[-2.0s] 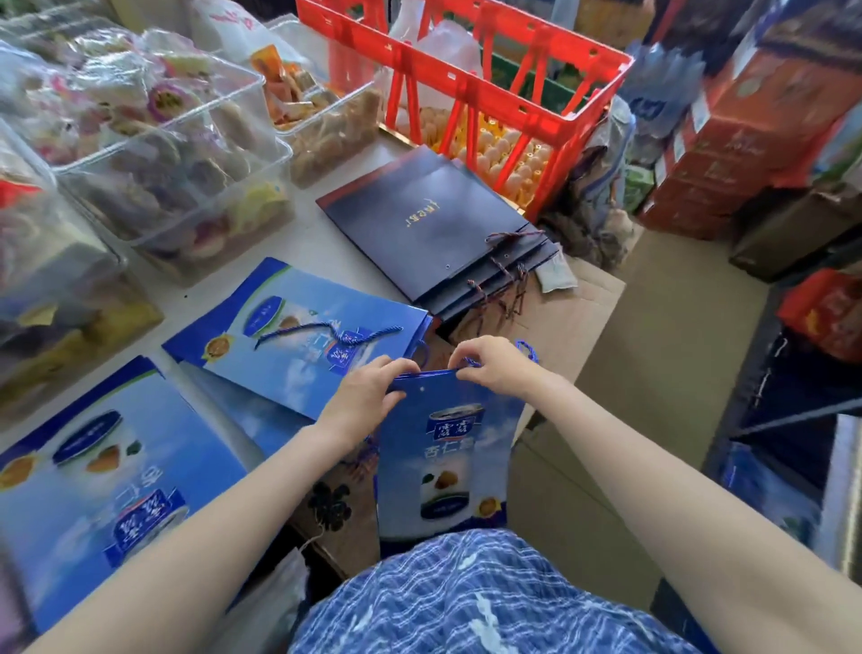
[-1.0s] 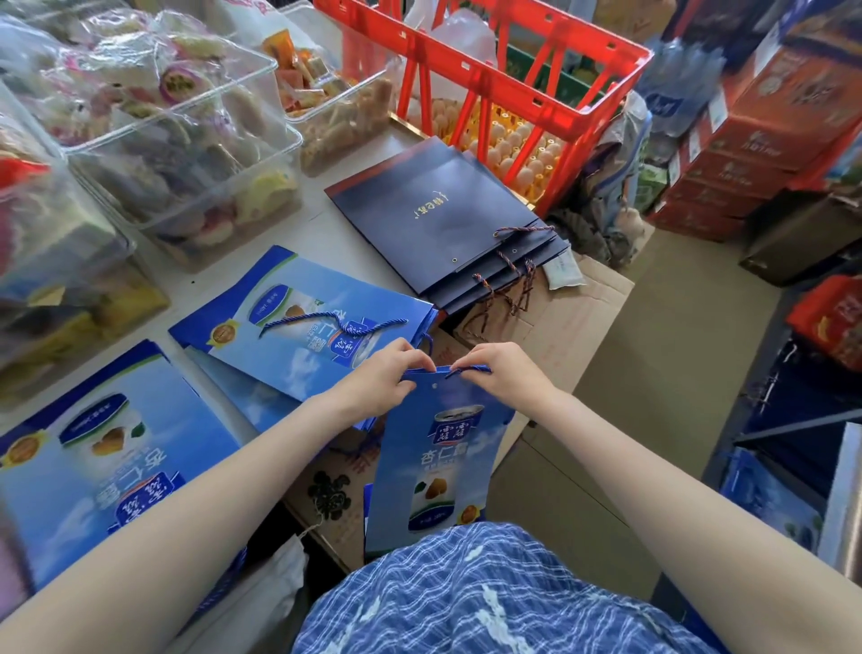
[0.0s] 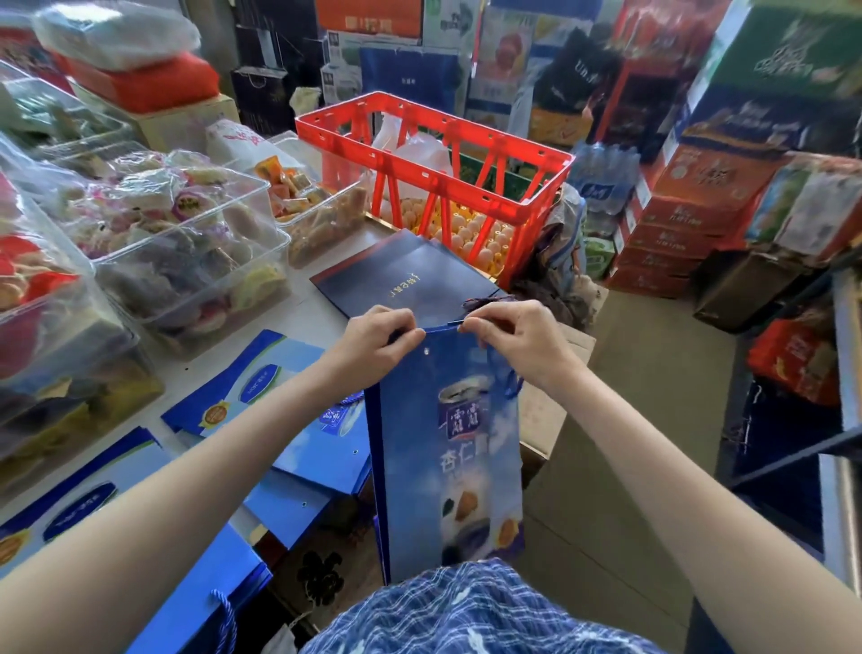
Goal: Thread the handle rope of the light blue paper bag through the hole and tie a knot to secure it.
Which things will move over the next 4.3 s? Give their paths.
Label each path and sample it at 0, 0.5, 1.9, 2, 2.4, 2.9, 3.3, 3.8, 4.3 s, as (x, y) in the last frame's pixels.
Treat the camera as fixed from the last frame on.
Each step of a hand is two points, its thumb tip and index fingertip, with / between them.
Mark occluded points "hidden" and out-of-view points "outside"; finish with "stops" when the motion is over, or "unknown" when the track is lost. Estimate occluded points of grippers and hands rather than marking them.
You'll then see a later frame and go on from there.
light blue paper bag: (451, 445) (461, 442) (466, 436) (465, 431) (477, 456) (486, 463) (477, 451) (466, 433) (490, 433)
blue handle rope: (512, 382) (472, 352) hidden hidden hidden hidden hidden (460, 416) (463, 455)
left hand: (423, 329)/(409, 346) (429, 323)/(414, 340) (431, 385)/(444, 396) (444, 387)/(450, 394) (445, 381)/(452, 383) (443, 383)/(450, 382) (448, 382)/(452, 382) (441, 373)/(437, 360) (441, 362)/(443, 362)
right hand: (464, 322)/(460, 324) (445, 340)/(445, 342) (447, 400)/(453, 391) (451, 399)/(454, 390) (447, 401)/(454, 389) (453, 401)/(456, 392) (454, 397)/(457, 392) (452, 400)/(461, 397) (503, 413)/(497, 408)

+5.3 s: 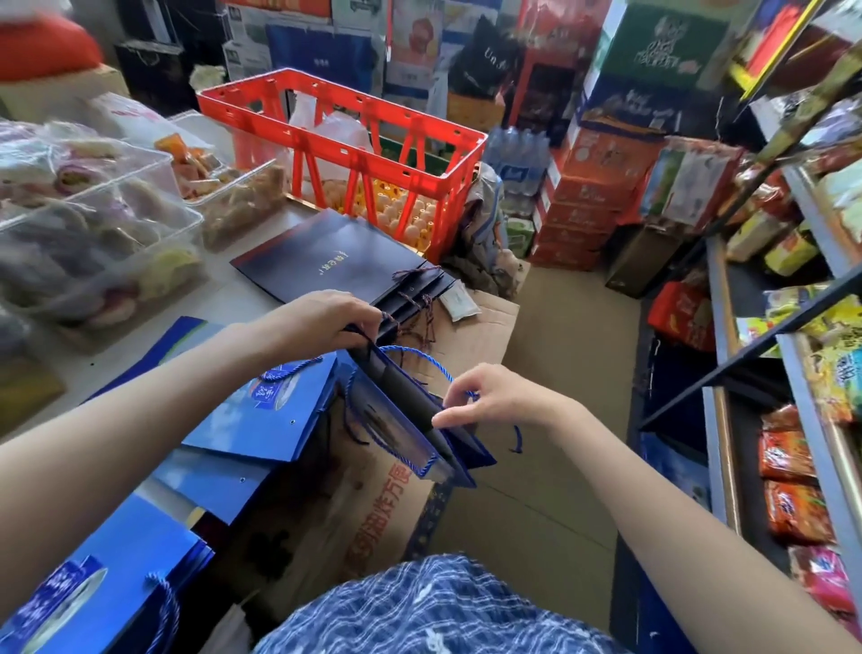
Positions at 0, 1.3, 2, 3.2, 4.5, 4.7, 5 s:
light blue paper bag: (411, 421) (379, 387) (383, 397) (375, 414) (360, 422) (363, 426) (369, 427)
blue handle rope: (434, 361) (444, 289) (464, 337) (383, 334) (383, 408) (385, 413) (394, 418)
left hand: (366, 340)/(368, 340) (347, 327)/(342, 337) (354, 310)/(358, 311) (335, 314)/(339, 319) (351, 367)/(342, 374) (351, 369)/(343, 376) (355, 373)/(347, 379)
right hand: (430, 420)/(447, 424) (450, 250)/(434, 246) (430, 262)/(421, 282) (363, 329)/(360, 341) (364, 363)/(359, 371) (365, 370)/(362, 378) (370, 368)/(369, 375)

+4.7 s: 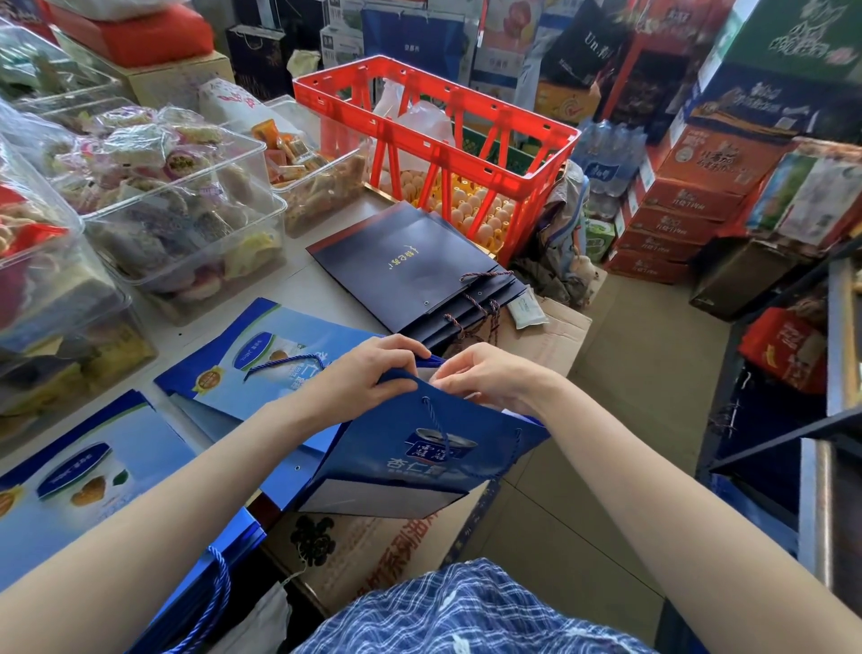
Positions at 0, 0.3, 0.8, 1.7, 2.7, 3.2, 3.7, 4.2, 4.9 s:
light blue paper bag: (420, 445) (426, 446) (440, 443) (427, 441) (434, 434) (424, 437) (424, 435) (413, 442) (416, 438)
blue handle rope: (444, 434) (453, 440) (447, 424) (429, 390) (440, 360) (418, 371) (422, 368) (415, 366) (413, 363)
left hand: (415, 383)/(406, 389) (418, 387)/(410, 394) (425, 391)/(424, 381) (406, 407)/(397, 406) (433, 341)/(433, 374) (417, 372)/(415, 375) (417, 370)/(418, 370) (416, 372)/(408, 373) (411, 365)/(411, 361)
right hand: (429, 386)/(425, 394) (434, 383)/(433, 391) (430, 370)/(428, 377) (436, 375)/(433, 378) (456, 348)/(451, 344) (422, 369)/(422, 357) (419, 369)/(417, 362) stops

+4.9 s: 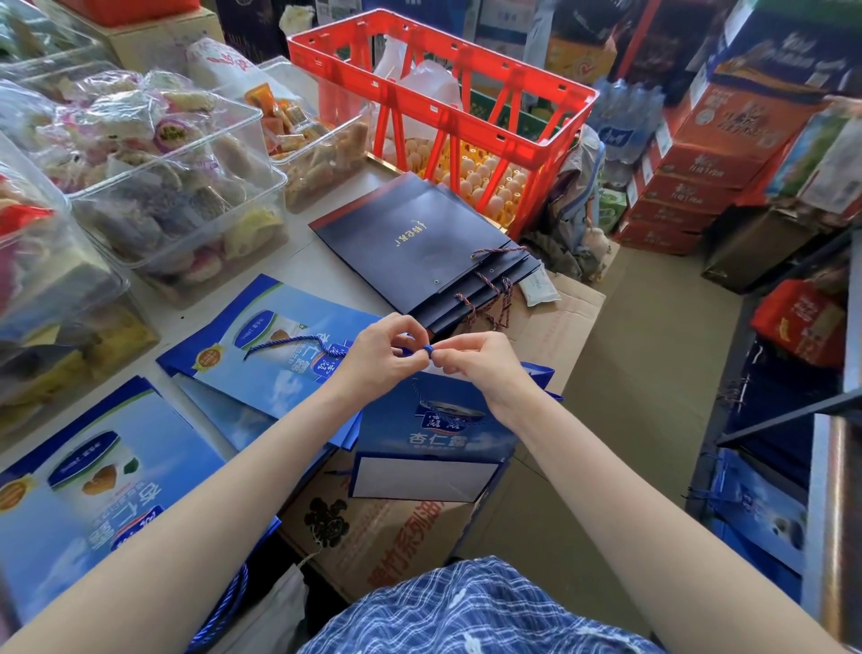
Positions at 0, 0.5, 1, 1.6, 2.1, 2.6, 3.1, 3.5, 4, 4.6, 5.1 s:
light blue paper bag: (434, 429) (435, 433) (437, 434) (435, 433) (432, 434) (431, 435) (429, 437) (440, 443) (443, 446) (453, 446) (453, 449)
blue handle rope: (428, 351) (428, 359) (426, 357) (426, 358) (417, 355) (417, 358) (422, 363) (424, 416) (422, 420) (429, 443) (424, 454)
left hand: (427, 353)/(427, 349) (422, 352)/(415, 344) (423, 357)/(422, 353) (418, 354)/(423, 353) (417, 358)/(412, 350) (420, 367)/(418, 364) (398, 378)/(394, 377) (399, 393)/(396, 394) (396, 419)/(392, 422) (423, 374)/(418, 359) (423, 399)/(444, 365)
right hand: (433, 353)/(426, 351) (433, 356)/(427, 354) (435, 355)/(426, 352) (436, 357)/(427, 356) (417, 366)/(410, 345) (413, 361)/(416, 350) (426, 354)/(427, 350) (465, 360)/(457, 357) (438, 389)/(428, 358) (456, 370)/(440, 372) (425, 386)/(437, 374)

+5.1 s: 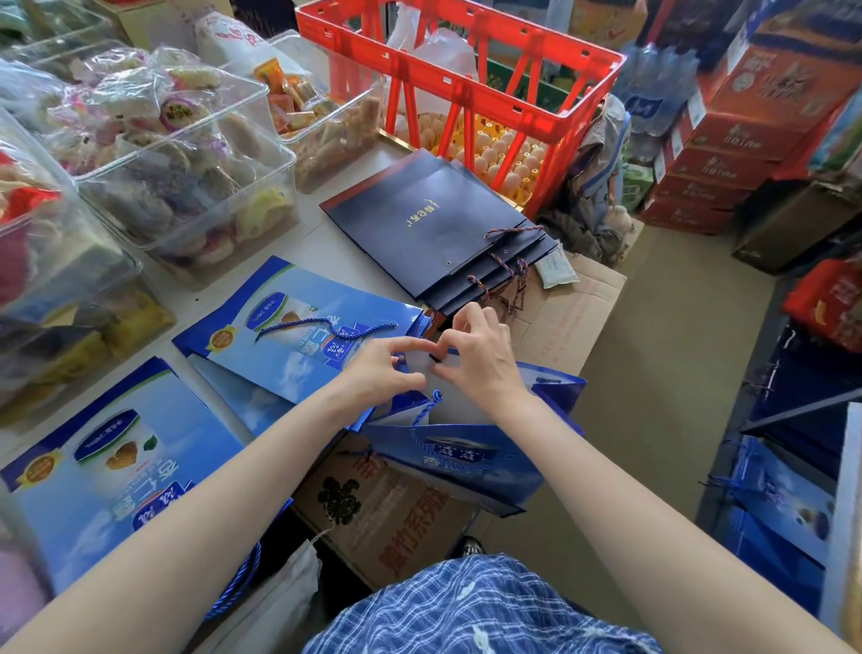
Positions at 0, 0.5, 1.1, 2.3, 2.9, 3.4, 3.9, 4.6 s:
light blue paper bag: (461, 434) (454, 424) (457, 426) (455, 442) (455, 444) (457, 426) (474, 446) (470, 446)
blue handle rope: hidden (434, 351) (428, 352) (426, 368) (433, 375) hidden hidden hidden
blue handle rope: (431, 438) (440, 438) (440, 425) (442, 436) (448, 444) (457, 430) (488, 423) (494, 402)
left hand: (429, 384)/(451, 349) (420, 364)/(431, 354) (436, 354)/(432, 357) (425, 365)/(421, 358) (431, 373)/(427, 365) (403, 345)/(405, 362) (450, 398)/(462, 389) (456, 381)/(453, 395)
right hand: (433, 370)/(446, 358) (444, 336)/(454, 335) (423, 358)/(434, 355) (436, 361)/(425, 362) (440, 370)/(432, 364) (432, 363)/(435, 354) (445, 373)/(448, 358) (461, 363)/(461, 344)

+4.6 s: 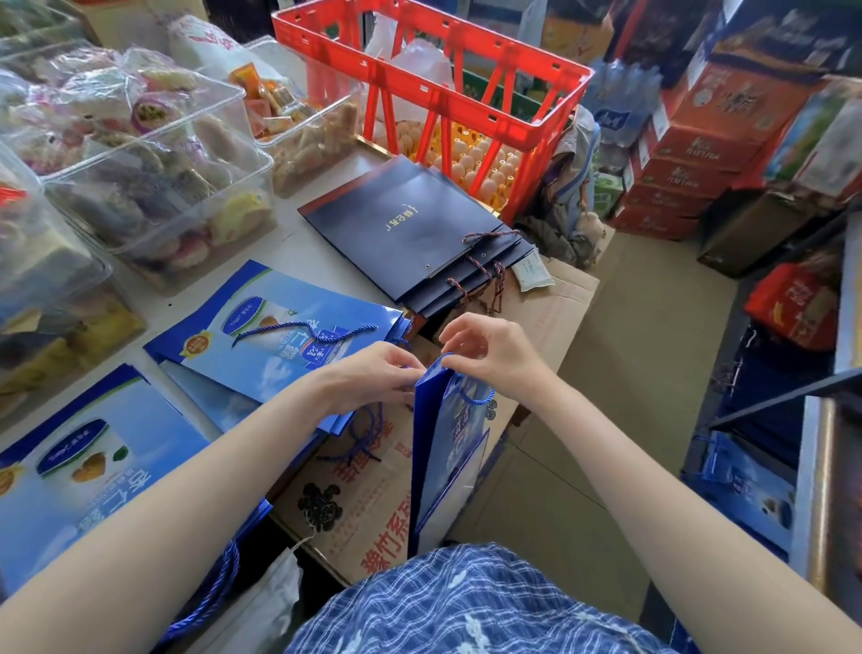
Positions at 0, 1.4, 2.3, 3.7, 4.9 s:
light blue paper bag: (451, 442) (425, 439) (427, 402) (388, 404) (392, 406)
blue handle rope: hidden (421, 364) (465, 329) (435, 337) (433, 332)
blue handle rope: (474, 399) (438, 438) (442, 423) (412, 429) (419, 437)
left hand: (437, 379)/(434, 393) (399, 374)/(402, 378) (437, 334)/(430, 342) (443, 328)/(422, 342) (430, 331)/(428, 326)
right hand: (441, 361)/(441, 342) (469, 376)/(473, 346) (467, 358)/(482, 364) (434, 340)/(428, 337) (442, 332)/(431, 328)

